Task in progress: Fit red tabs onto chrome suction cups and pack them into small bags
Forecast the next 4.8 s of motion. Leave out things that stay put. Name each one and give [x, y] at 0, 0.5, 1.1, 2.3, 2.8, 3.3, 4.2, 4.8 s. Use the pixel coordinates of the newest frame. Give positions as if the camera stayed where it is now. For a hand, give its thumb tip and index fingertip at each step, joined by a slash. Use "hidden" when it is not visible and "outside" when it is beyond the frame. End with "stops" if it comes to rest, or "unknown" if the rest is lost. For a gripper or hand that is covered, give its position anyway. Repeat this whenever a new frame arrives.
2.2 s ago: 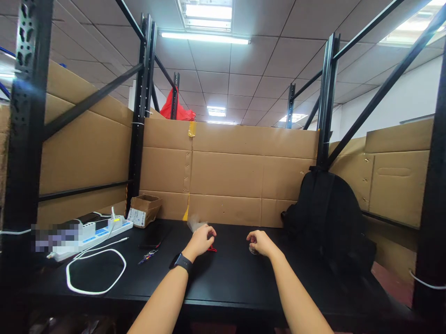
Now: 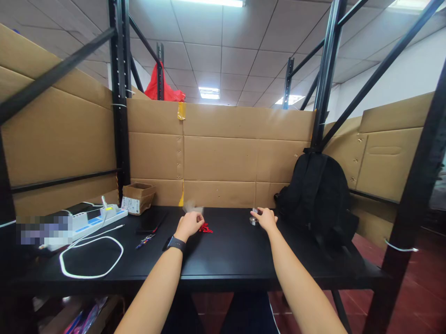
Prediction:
left hand: [203, 221]/[203, 223] [202, 217]/[201, 219] [207, 209]/[204, 215] unknown
right hand: [252, 212]/[255, 210] [247, 219]/[249, 215] [244, 217]/[246, 214] [250, 212]/[246, 213] [254, 217]/[251, 214] [256, 224]/[252, 215] stops

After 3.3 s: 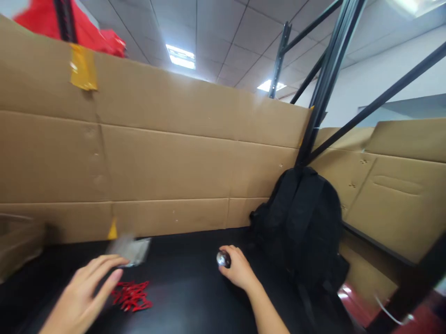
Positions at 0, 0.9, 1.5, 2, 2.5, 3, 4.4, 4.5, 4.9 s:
chrome suction cup: [223, 259] [220, 262] [221, 260] [222, 263] [222, 261] [221, 261] [188, 268] [179, 263] [161, 274]
red tab: hidden hidden hidden hidden hidden hidden [150, 281] [159, 269] [156, 271]
left hand: [122, 279]/[125, 265] [128, 301]/[139, 296] [113, 276]/[118, 273] [128, 287]/[129, 290] [130, 309]/[143, 292] [116, 307]/[130, 292] [146, 277]/[152, 276] [155, 268]/[161, 265] [158, 273]/[162, 269]
right hand: [223, 270]/[220, 251] [218, 274]/[219, 251] [220, 271]/[216, 252] [222, 268]/[217, 257] [221, 265]/[218, 255] [221, 263]/[217, 255] [188, 277]/[191, 257] [176, 276]/[182, 254] [162, 281]/[168, 258]

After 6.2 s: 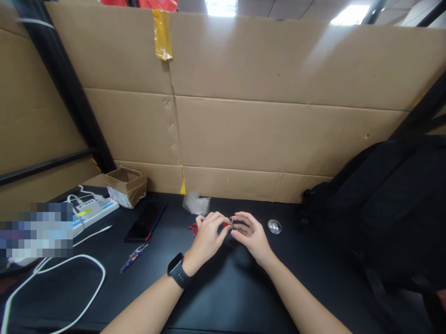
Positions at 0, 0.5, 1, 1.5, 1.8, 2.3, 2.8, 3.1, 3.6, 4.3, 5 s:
chrome suction cup: [232, 224] [232, 225] [231, 225] [232, 227] [234, 238] [239, 222] [241, 216] stops
chrome suction cup: [275, 226] [275, 226] [275, 226] [275, 226] [275, 226] [275, 226] [275, 226] [275, 225] [273, 225] [233, 222] [233, 224]
red tab: [226, 225] [226, 223] [227, 225] [228, 226] [234, 223] [243, 219] [244, 213] stops
left hand: [229, 226]/[231, 227] [230, 224]/[232, 226] [229, 226]/[231, 228] [234, 226]/[234, 232] [233, 228]/[235, 223] [216, 226]/[219, 226] [212, 235]/[213, 235] [212, 233]/[211, 236] [222, 224]/[223, 222] [229, 224]/[230, 226] [228, 226]/[230, 229]
right hand: [233, 233]/[237, 216] [232, 235]/[236, 218] [231, 235]/[234, 223] [239, 226]/[235, 228] [239, 228]/[235, 230] [244, 217]/[243, 219] [265, 217]/[263, 210] [274, 231]/[270, 217] [276, 230]/[271, 218] [231, 233]/[235, 213] [231, 237]/[234, 217]

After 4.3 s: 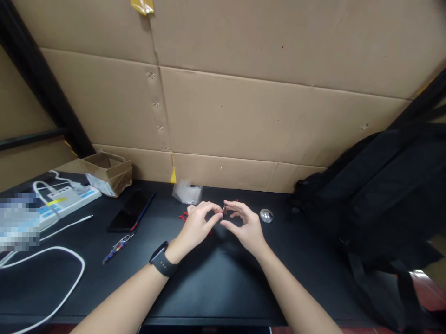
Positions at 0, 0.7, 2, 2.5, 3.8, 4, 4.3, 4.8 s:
chrome suction cup: [224, 212] [225, 214] [222, 217] [223, 214] [245, 208] stops
red tab: [220, 214] [220, 216] [220, 218] [224, 216] [248, 207] stops
left hand: [222, 214]/[222, 215] [220, 215]/[222, 218] [223, 217]/[225, 220] [222, 217]/[224, 219] [213, 211]/[217, 206] [205, 209]/[208, 206] [198, 212]/[201, 210] [194, 202]/[194, 194]
right hand: [223, 223]/[227, 202] [222, 226]/[226, 207] [221, 228]/[225, 213] [221, 224]/[224, 213] [252, 205]/[250, 206] [251, 203]/[249, 204] [261, 208]/[260, 203] [254, 214]/[251, 207]

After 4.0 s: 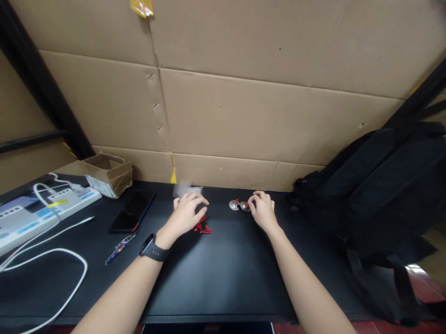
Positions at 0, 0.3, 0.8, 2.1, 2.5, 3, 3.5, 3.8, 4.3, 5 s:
red tab: [236, 201] [236, 201] [236, 201] [236, 201] [236, 201] [236, 201] [236, 201] [236, 201] [232, 200] [222, 198]
small clear plastic bag: hidden hidden [185, 191] [187, 189] [186, 189] [190, 184] [252, 245] [245, 238] [241, 240] [241, 240]
left hand: [205, 208]/[208, 206] [199, 212]/[202, 210] [195, 202]/[194, 194] [190, 201]/[192, 196] [191, 200]/[192, 194] [187, 190]/[190, 189] [244, 246]/[249, 241] [240, 246]/[240, 243] [237, 203]/[236, 206] [223, 200]/[226, 202]
right hand: [251, 201]/[249, 203] [261, 207]/[259, 202] [254, 213]/[250, 206] [256, 212]/[254, 206] [256, 212]/[254, 206] [258, 211]/[256, 205] [254, 211]/[251, 202] [250, 206]/[247, 206] [250, 205]/[249, 208] [250, 203]/[248, 204]

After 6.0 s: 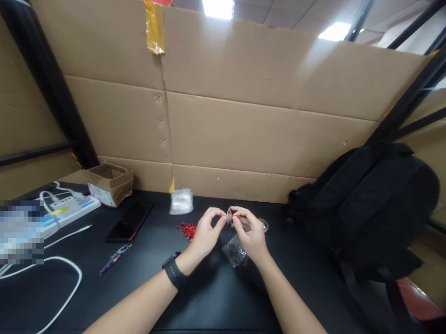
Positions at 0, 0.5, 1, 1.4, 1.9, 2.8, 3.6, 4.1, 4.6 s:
chrome suction cup: [229, 217] [233, 216] [249, 221] [246, 239] [244, 237] [234, 234] [230, 227] [228, 221] [228, 221]
chrome suction cup: [231, 217] [235, 217] [260, 224] [252, 236] [248, 235] [235, 234] [232, 228] [230, 221] [229, 221]
red tab: [236, 217] [240, 222] [256, 223] [251, 237] [247, 234] hidden hidden [229, 221] [229, 220]
small clear plastic bag: [236, 251] [236, 251] [236, 236] [231, 232] [230, 230] [228, 228] stops
left hand: [226, 216]/[227, 219] [225, 216]/[225, 216] [237, 260]/[244, 248] [233, 256]/[239, 245] [231, 260]/[238, 247] [228, 258]/[238, 246] [225, 257]/[236, 244] [220, 250]/[230, 240] [218, 244]/[225, 239]
right hand: [235, 219]/[233, 217] [234, 227]/[235, 209] [251, 230]/[250, 218] [248, 246]/[246, 235] [244, 245]/[245, 236] [239, 241]/[237, 233] [235, 230]/[237, 227] [234, 230]/[235, 223] [234, 230]/[231, 222]

